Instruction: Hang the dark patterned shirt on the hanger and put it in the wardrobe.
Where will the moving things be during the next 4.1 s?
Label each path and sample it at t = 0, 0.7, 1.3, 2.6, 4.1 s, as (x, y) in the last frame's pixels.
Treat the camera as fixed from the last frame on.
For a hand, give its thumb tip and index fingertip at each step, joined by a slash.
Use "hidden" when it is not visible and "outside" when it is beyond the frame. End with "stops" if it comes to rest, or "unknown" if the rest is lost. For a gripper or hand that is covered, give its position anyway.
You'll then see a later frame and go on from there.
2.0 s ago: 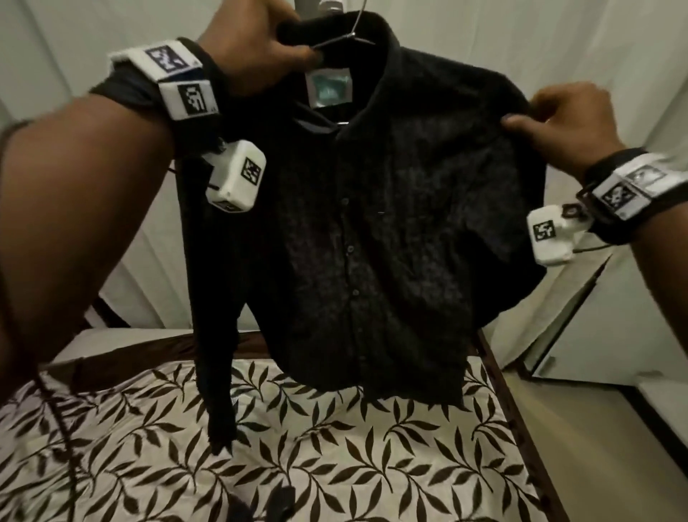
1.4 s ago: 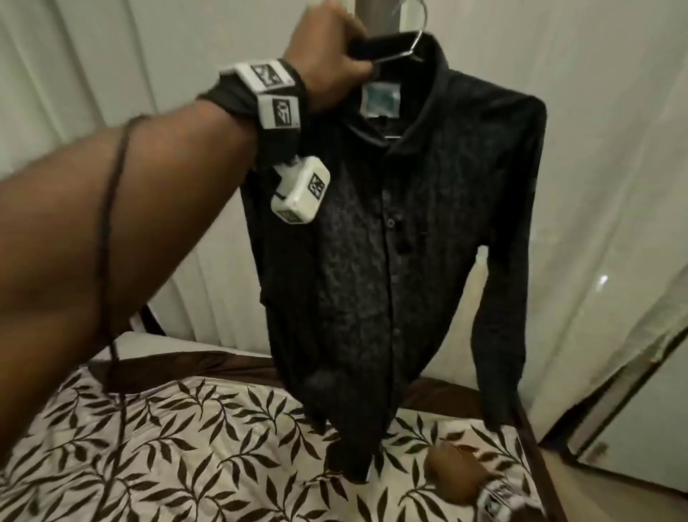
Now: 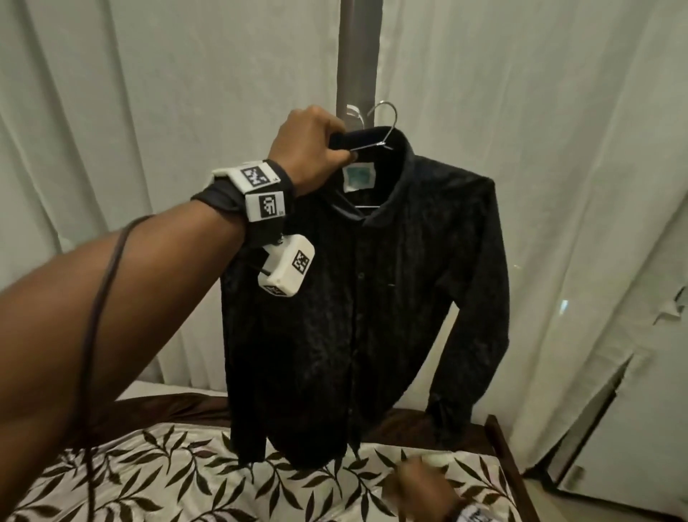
dark patterned shirt on a wire hanger: (360, 301) (351, 358) (420, 385) outside hidden
left hand: (354, 150)/(342, 153) (358, 218)/(344, 220) (352, 261)/(350, 276) outside unknown
right hand: (376, 453)/(374, 445) (461, 250)/(476, 270) (513, 285)/(519, 302) unknown

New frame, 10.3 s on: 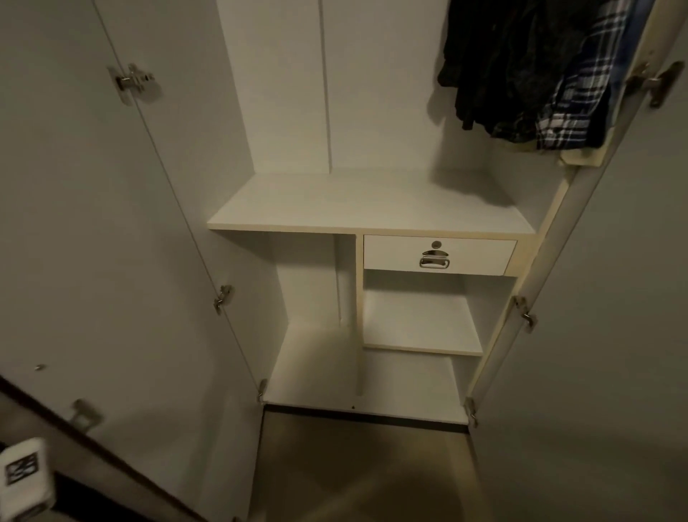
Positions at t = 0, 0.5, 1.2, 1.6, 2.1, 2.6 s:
pale wardrobe door with black handle: (97, 269) hidden hidden (226, 169) (246, 156) (254, 128)
pale wardrobe door with black handle: (602, 334) (602, 334) (549, 236) (510, 164) (491, 148) (490, 118)

